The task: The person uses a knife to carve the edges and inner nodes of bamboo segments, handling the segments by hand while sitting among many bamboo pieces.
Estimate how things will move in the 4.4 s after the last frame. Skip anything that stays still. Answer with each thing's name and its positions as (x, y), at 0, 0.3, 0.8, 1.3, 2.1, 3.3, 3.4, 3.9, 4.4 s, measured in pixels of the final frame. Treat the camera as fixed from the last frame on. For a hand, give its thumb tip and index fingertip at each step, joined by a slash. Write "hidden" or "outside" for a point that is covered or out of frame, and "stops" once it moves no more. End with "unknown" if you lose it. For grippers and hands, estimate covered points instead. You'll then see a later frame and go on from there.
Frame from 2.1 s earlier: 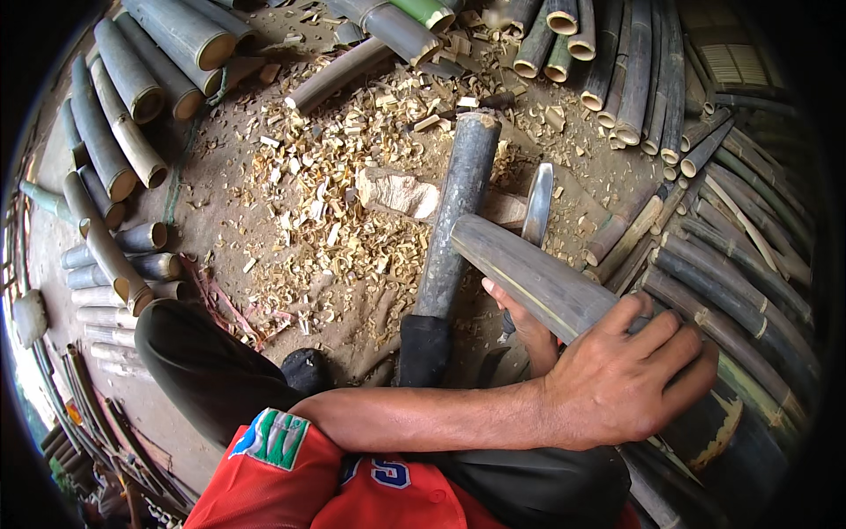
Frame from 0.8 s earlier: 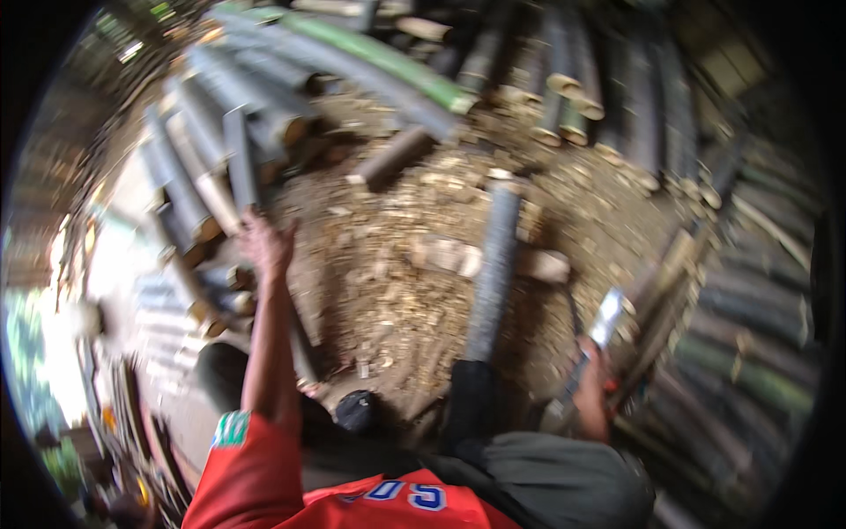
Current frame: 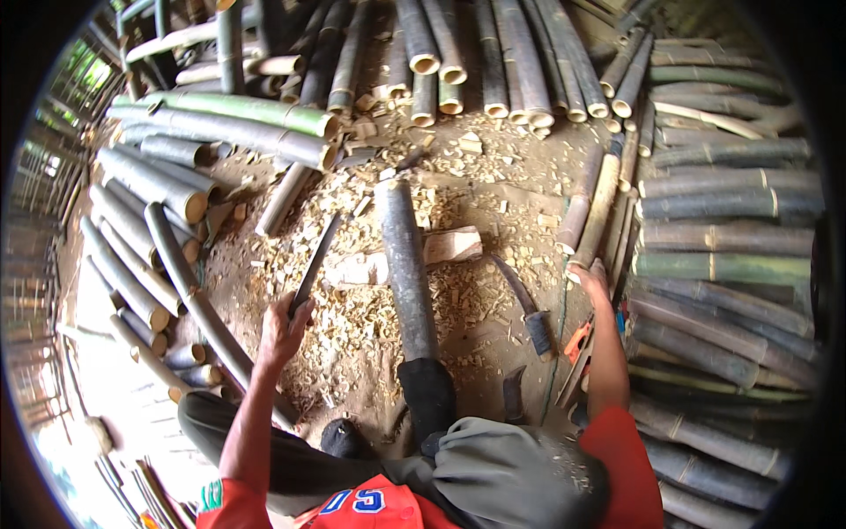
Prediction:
large straight knife with dark handle: (312, 270) (312, 262) (354, 261) (357, 259) (354, 262) (368, 264) (357, 266) (371, 285) (364, 318)
pale wooden club: (599, 205) (581, 213) (540, 235) (520, 248) (543, 82) (420, 254) (432, 225) (535, 248) (506, 258)
left hand: (297, 309)/(292, 319) (302, 279)/(294, 283) (341, 269)/(318, 272) (343, 268)/(325, 272) (344, 272)/(320, 275) (353, 278)/(334, 284) (343, 284)/(328, 289) (333, 289)/(324, 291) (338, 334)/(325, 323)
right hand: (546, 258)/(561, 254) (587, 272)/(563, 259) (546, 291)/(528, 270) (525, 318)/(519, 263) (512, 139)/(548, 74) (434, 285)/(444, 242) (443, 268)/(455, 219) (527, 283)/(516, 275) (503, 286)/(503, 279)

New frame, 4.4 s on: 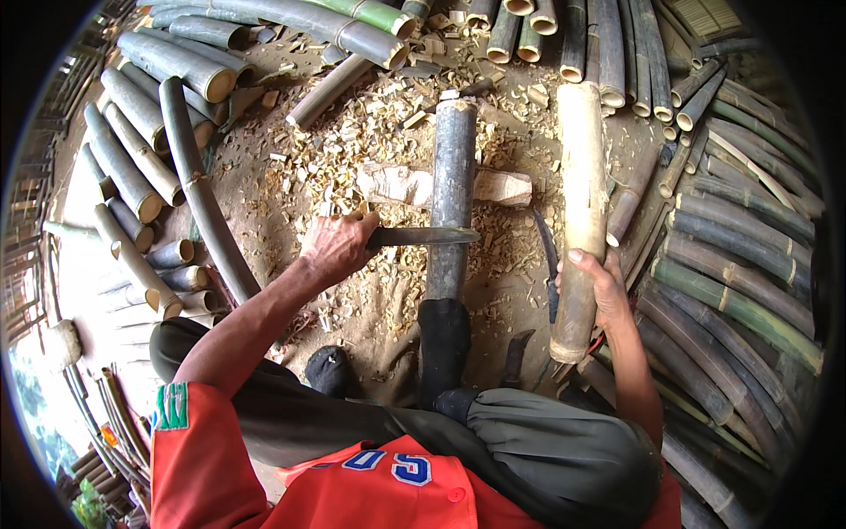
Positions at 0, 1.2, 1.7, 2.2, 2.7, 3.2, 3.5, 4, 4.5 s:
large straight knife with dark handle: (407, 237) hidden (402, 228) (408, 227) (403, 224) (410, 223) (413, 220) (428, 240) (420, 169)
pale wooden club: (584, 225) (483, 257) (510, 240) (500, 316) (502, 255) (509, 251) (523, 255) (592, 167) (593, 189)
left hand: (373, 246)/(363, 230) (366, 229)/(363, 226) (363, 221)/(366, 223) (362, 217)/(365, 222) (361, 215)/(362, 218) (368, 216)/(364, 217) (366, 215)/(365, 215) (395, 250)/(383, 238) (403, 173)/(372, 175)
right hand: (574, 252)/(570, 245) (533, 293)/(541, 248) (539, 255)/(527, 219) (531, 269)/(524, 239) (532, 268)/(524, 232) (533, 248)/(529, 225) (558, 253)/(552, 215) (583, 237)/(606, 182) (582, 236)/(594, 192)

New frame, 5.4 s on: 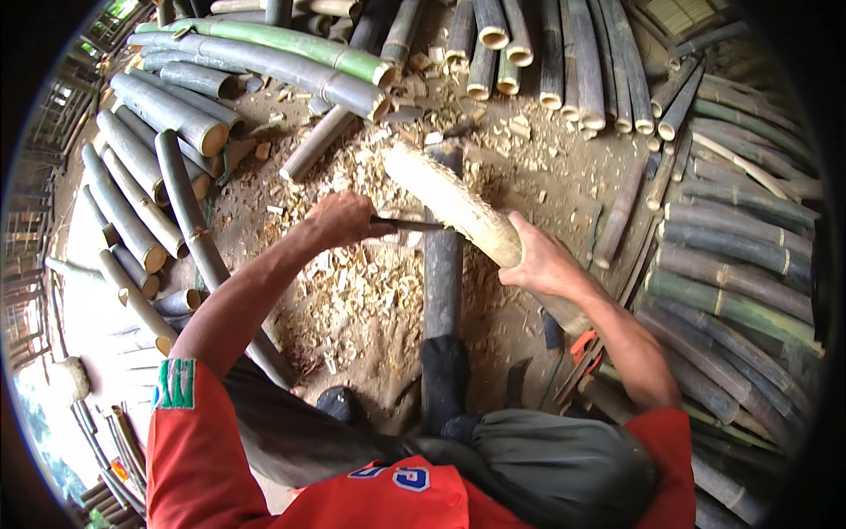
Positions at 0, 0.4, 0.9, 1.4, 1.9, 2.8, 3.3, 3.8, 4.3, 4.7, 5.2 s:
large straight knife with dark handle: (407, 225) (410, 224) (407, 233) (398, 277) (400, 270) (401, 263) (376, 267) (399, 222) (396, 227) (396, 228) (394, 236)
pale wooden club: (494, 237) (479, 217) (558, 216) (543, 240) (496, 273) (500, 265) (511, 253) (559, 232) (499, 249) (487, 250) (484, 259)
left hand: (392, 235)/(363, 232) (394, 233)/(366, 233) (382, 242)/(360, 246) (372, 290)/(361, 270) (358, 268)/(353, 273) (359, 261)/(358, 267) (379, 270)/(368, 252) (382, 230)/(357, 229) (377, 237)/(343, 239) (374, 238)/(346, 237) (370, 237)/(340, 244)
right hand: (507, 270)/(514, 223) (497, 263)/(507, 220) (554, 250)/(546, 222) (536, 276)/(535, 244) (520, 283)/(505, 246) (525, 274)/(511, 247) (542, 272)/(543, 233) (549, 272)/(556, 231) (506, 297)/(518, 241) (493, 289)/(500, 229) (482, 290)/(484, 228)

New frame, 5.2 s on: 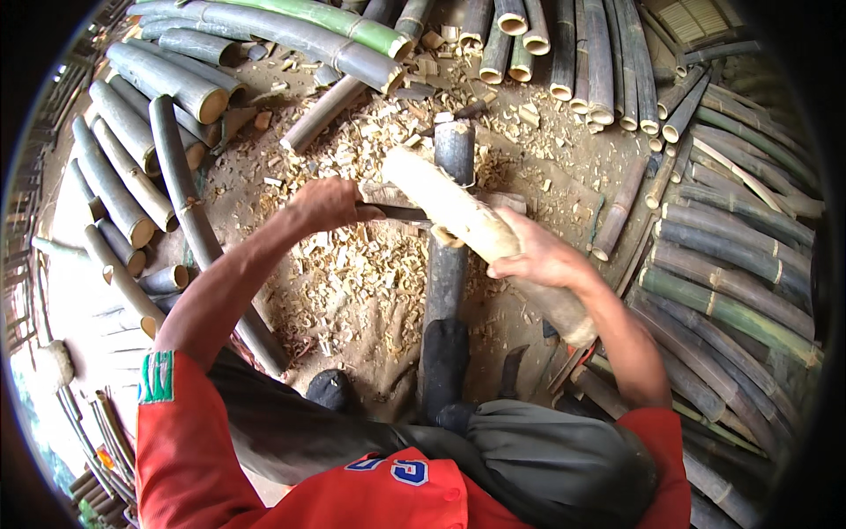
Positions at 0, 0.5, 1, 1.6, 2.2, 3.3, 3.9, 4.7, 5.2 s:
large straight knife with dark handle: (402, 213) (423, 204) (426, 207) (425, 210) (419, 271) (392, 244) (389, 233) (407, 247) (410, 245)
pale wooden club: (497, 242) (562, 232) (575, 252) (558, 286) (566, 265) (498, 258) (496, 249) (505, 260) (492, 295)
left hand: (378, 213)/(344, 219) (407, 213)/(373, 220) (408, 221)/(376, 221) (407, 221)/(373, 221) (392, 271)/(381, 255) (347, 237)/(348, 238) (346, 232)/(348, 232) (370, 243)/(361, 247) (366, 240)/(362, 242)
right hand: (494, 274)/(498, 211) (553, 267)/(577, 212) (556, 303)/(581, 252) (552, 321)/(571, 274) (556, 308)/(569, 262) (519, 270)/(495, 231) (515, 246)/(502, 221) (523, 272)/(507, 227) (518, 280)/(500, 253)

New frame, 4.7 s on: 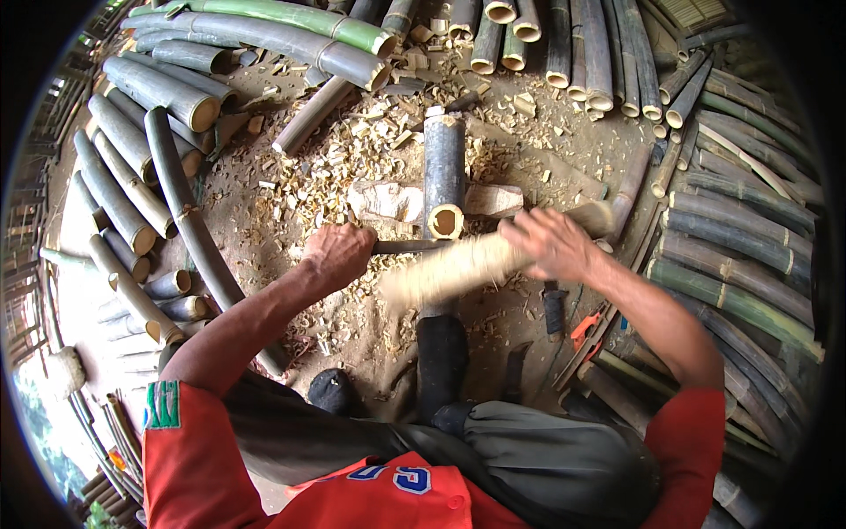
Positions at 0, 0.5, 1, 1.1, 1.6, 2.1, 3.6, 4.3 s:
large straight knife with dark handle: (400, 246) (403, 244) (400, 239) (400, 240) (401, 181) (393, 205) (424, 208) (380, 233)
pale wooden club: (500, 255) (488, 292) (503, 244) (489, 274) (559, 177) (496, 247) (541, 288) (482, 280)
left hand: (363, 244)/(355, 248) (359, 240)/(355, 242) (355, 237)/(355, 238) (357, 240)/(354, 237) (387, 200)/(366, 208) (369, 213)/(337, 215) (407, 219)/(373, 221) (337, 232)/(335, 229)
right hand: (520, 267)/(500, 222) (515, 276)/(493, 248) (529, 245)/(509, 215) (524, 267)/(497, 240) (545, 211)/(562, 164) (502, 276)/(511, 229) (532, 314)/(558, 273) (510, 286)/(496, 240)

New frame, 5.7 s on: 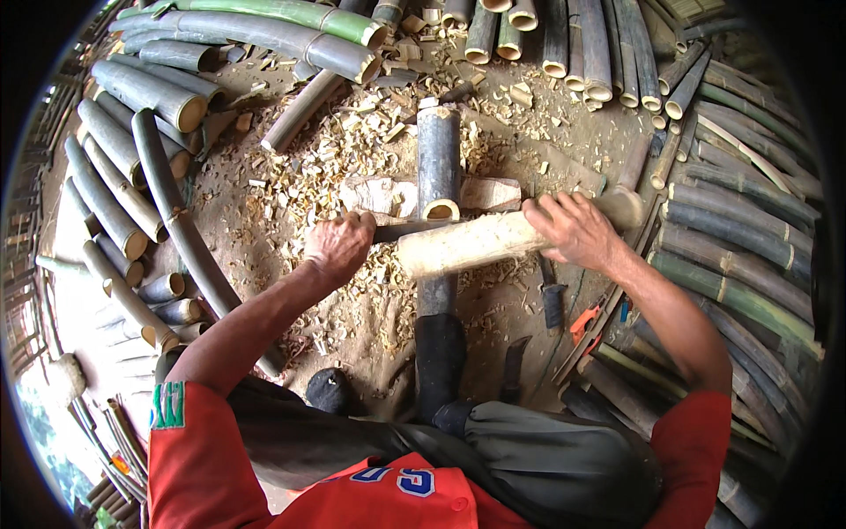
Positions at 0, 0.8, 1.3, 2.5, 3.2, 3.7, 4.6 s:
large straight knife with dark handle: (399, 230) (409, 282) (273, 229) stops
pale wooden club: (518, 234) (539, 297) (583, 225) stops
short curved carving knife: (512, 368) (512, 368) (512, 368) (561, 334) (499, 232) (471, 240) (410, 257)
left hand: (360, 231)/(357, 232) (385, 258)/(365, 252) (286, 247)/(249, 237) (481, 290)/(477, 256) (510, 273)/(544, 231) (496, 198)/(458, 133) (346, 261)/(349, 250)
right hand: (544, 248)/(526, 211) (525, 319)/(538, 287) (598, 243)/(611, 234) (556, 339)/(548, 322) (508, 223)/(501, 220) (475, 189)/(471, 185) (429, 244)/(407, 251)

